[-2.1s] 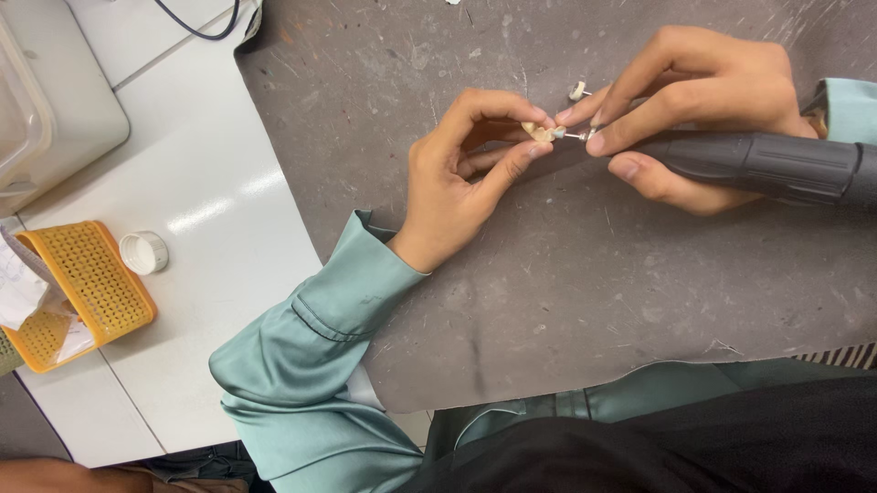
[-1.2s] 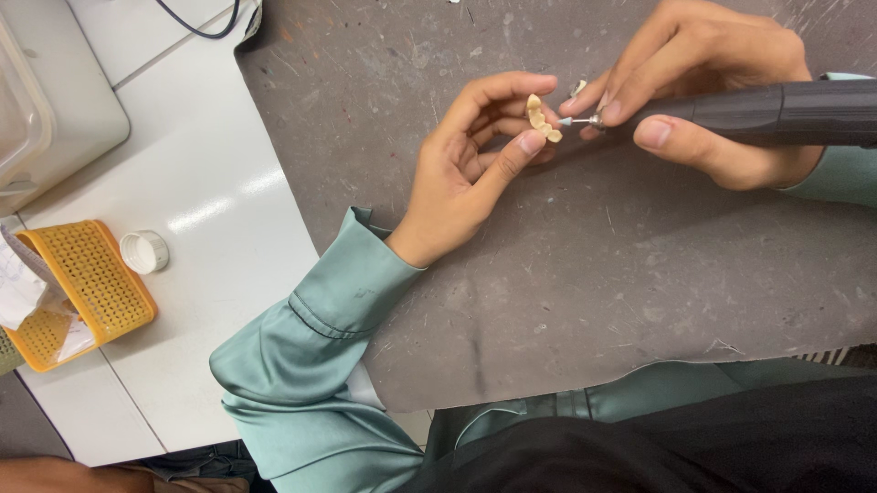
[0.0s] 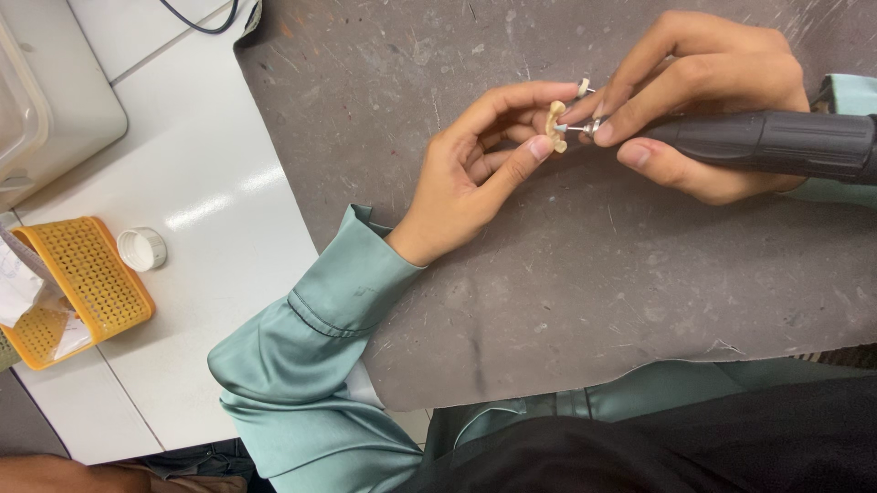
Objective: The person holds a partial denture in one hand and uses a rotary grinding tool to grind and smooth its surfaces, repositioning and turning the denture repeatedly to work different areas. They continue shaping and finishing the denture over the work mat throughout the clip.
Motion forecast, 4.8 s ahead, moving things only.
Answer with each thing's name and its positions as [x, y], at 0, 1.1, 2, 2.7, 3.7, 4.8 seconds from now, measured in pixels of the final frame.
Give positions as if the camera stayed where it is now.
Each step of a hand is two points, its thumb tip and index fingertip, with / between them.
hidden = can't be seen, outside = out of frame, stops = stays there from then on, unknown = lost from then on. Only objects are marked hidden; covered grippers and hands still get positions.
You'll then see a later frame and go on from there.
beige partial denture: [554, 126] [546, 120] [533, 106] [534, 114] [549, 129] [557, 139]
dark gray rotary grinding tool: [747, 141] [748, 136] [746, 139] [743, 129] [744, 170] [746, 172]
left hand: [546, 151]/[558, 103] [534, 134]/[555, 90] [492, 107]/[521, 99] [528, 133]/[520, 108] [537, 141]/[544, 121] [541, 149]/[542, 127]
right hand: [603, 145]/[595, 130] [608, 144]/[594, 113] [600, 155]/[585, 122] [596, 145]/[579, 121] [615, 206]/[592, 176] [612, 183]/[597, 168]

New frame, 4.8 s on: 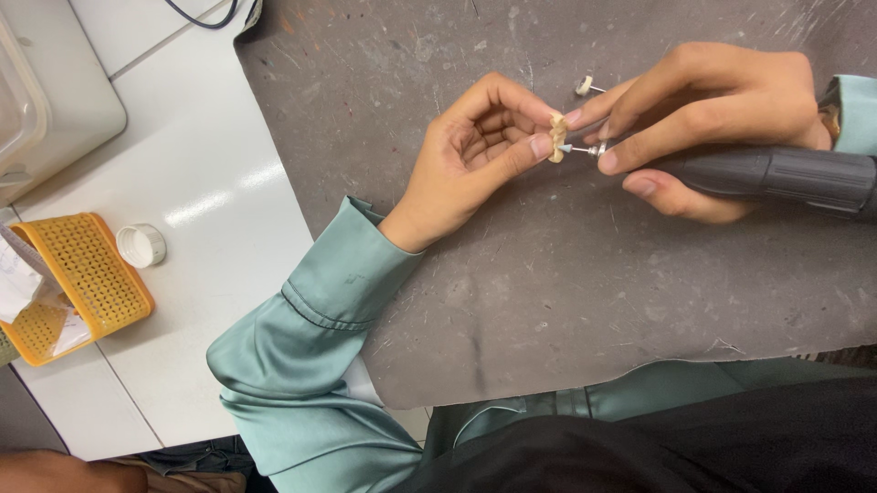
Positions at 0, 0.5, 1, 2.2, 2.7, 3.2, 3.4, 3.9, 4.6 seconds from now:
beige partial denture: [558, 137] [556, 134] [560, 135] [558, 132] [546, 114] [549, 115] [548, 123] [533, 126] [534, 210]
dark gray rotary grinding tool: [747, 171] [744, 166] [746, 168] [746, 161] [748, 160] [737, 181] [736, 196] [740, 180] [756, 239]
left hand: [542, 146]/[542, 124] [538, 141]/[536, 128] [540, 145]/[539, 132] [537, 143]/[538, 122] [532, 131]/[545, 94] [534, 133]/[547, 110] [532, 132]/[545, 113] [538, 146]/[539, 117] [557, 202]/[550, 187]
right hand: [613, 181]/[598, 166] [601, 180]/[589, 162] [607, 181]/[595, 163] [610, 175]/[598, 158] [610, 175]/[597, 155] [601, 199]/[586, 183] [611, 215]/[593, 201] [618, 198]/[599, 181] [646, 244]/[639, 236]

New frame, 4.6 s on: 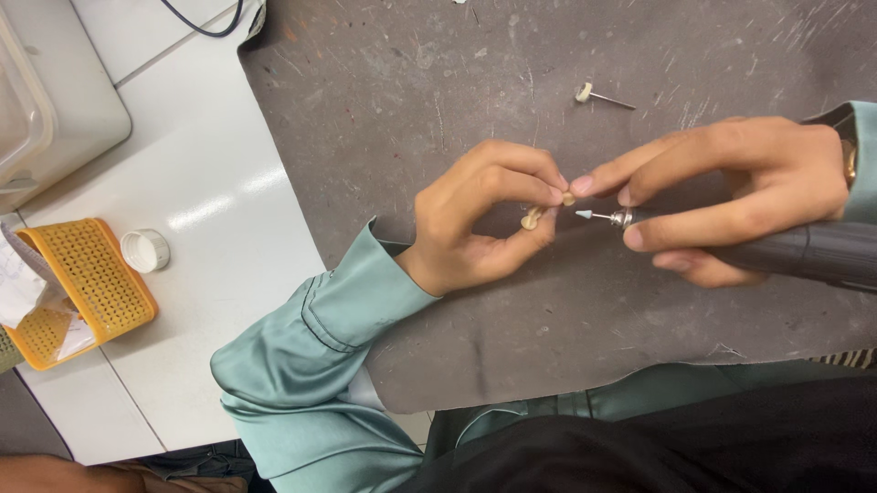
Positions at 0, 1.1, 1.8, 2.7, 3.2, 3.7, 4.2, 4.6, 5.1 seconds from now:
beige partial denture: [536, 215] [551, 177] [550, 170] [549, 182] stops
dark gray rotary grinding tool: [761, 246] [782, 206] [775, 223] [767, 200] stops
left hand: [559, 207]/[552, 193] [561, 174]/[556, 156] [558, 172]/[560, 148] [561, 179]/[555, 159] [562, 177]/[554, 161] [558, 177]/[549, 166] stops
right hand: [649, 250]/[642, 242] [654, 214]/[641, 200] [647, 227]/[638, 214] [645, 200]/[634, 187] [645, 201]/[635, 191] [650, 198]/[636, 188] [642, 202]/[632, 186] stops

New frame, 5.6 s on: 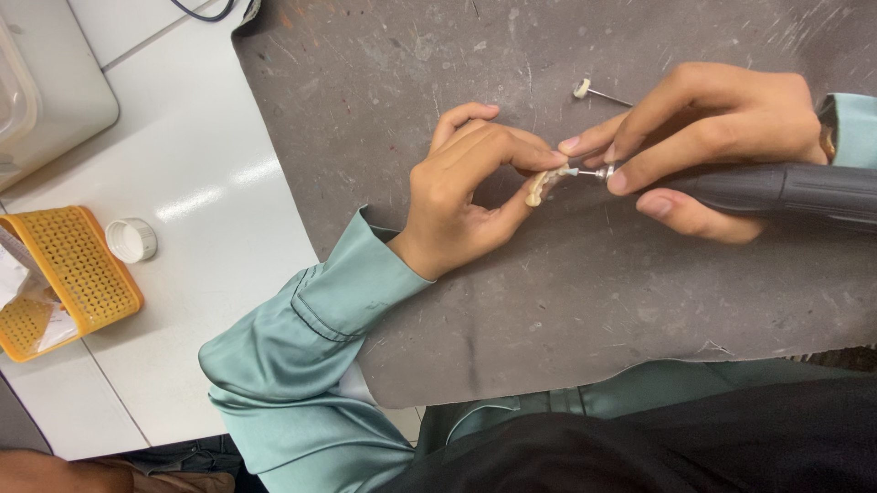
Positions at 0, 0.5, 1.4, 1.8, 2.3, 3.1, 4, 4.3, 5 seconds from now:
dark gray rotary grinding tool: [751, 188] [751, 185] [751, 190] [751, 187] [751, 191] [750, 192] [742, 207] [742, 187] [745, 93]
right hand: [641, 192]/[629, 182] [632, 193]/[619, 181] [630, 198]/[619, 181] [635, 191]/[626, 179] [633, 197]/[620, 183] [634, 200]/[621, 185] [643, 258]/[600, 206] [653, 237]/[614, 180] [625, 138]/[609, 141]

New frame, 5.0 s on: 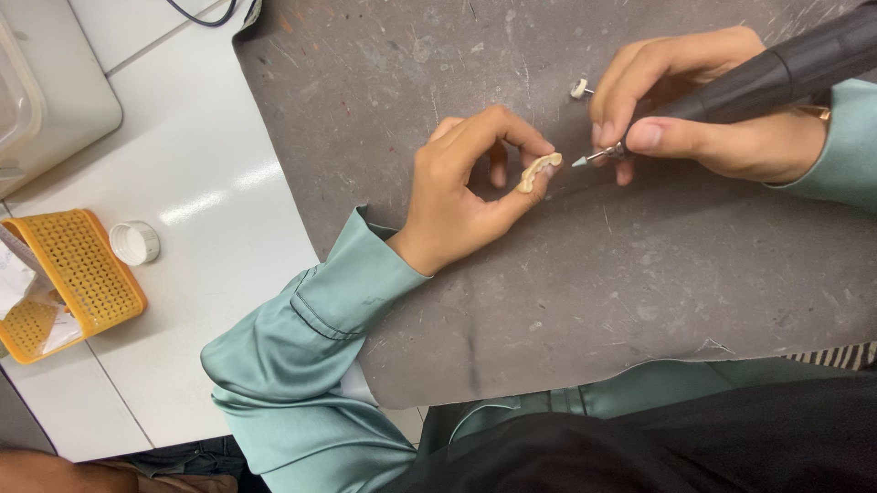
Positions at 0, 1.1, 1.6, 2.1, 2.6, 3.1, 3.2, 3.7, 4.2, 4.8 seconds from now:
beige partial denture: [539, 168] [533, 166] [536, 160] [541, 146] [551, 148] [552, 154] stops
dark gray rotary grinding tool: [743, 92] [726, 103] [725, 97] [728, 86] [725, 91] [722, 91] [722, 91] [720, 92] [719, 88] [719, 82]
left hand: [552, 171]/[538, 158] [564, 175]/[541, 163] [560, 171]/[549, 158] [552, 157]/[538, 139] [551, 164]/[537, 152] [546, 164]/[543, 150] stops
right hand: [624, 138]/[609, 141] [602, 155]/[595, 142] [600, 142]/[594, 125] [604, 128]/[600, 116] [603, 150]/[598, 126] [604, 159]/[599, 142] [603, 160]/[599, 146] [600, 158]/[594, 142] [602, 164]/[598, 150] [598, 150]/[594, 132]

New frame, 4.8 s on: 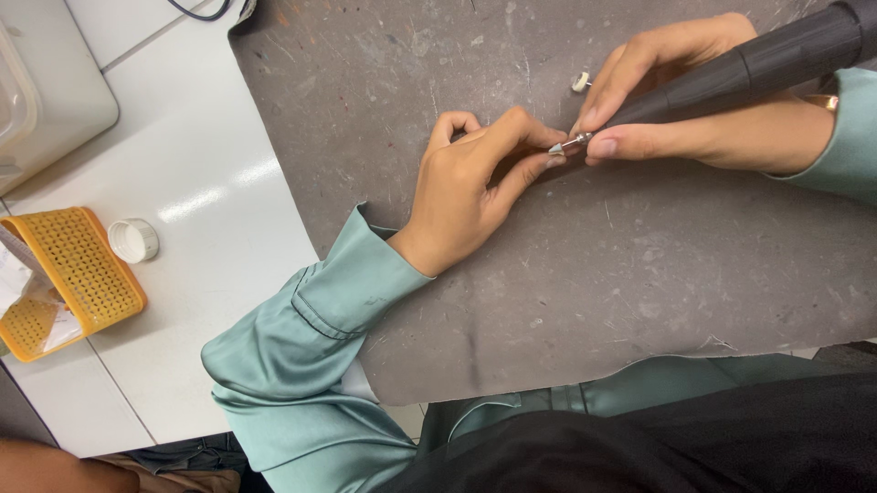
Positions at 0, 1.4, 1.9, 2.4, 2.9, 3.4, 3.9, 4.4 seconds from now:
left hand: [547, 157]/[548, 151] [549, 156]/[550, 146] [548, 156]/[550, 146] [558, 161]/[536, 155] [561, 167]/[535, 159] [563, 169]/[536, 160] stops

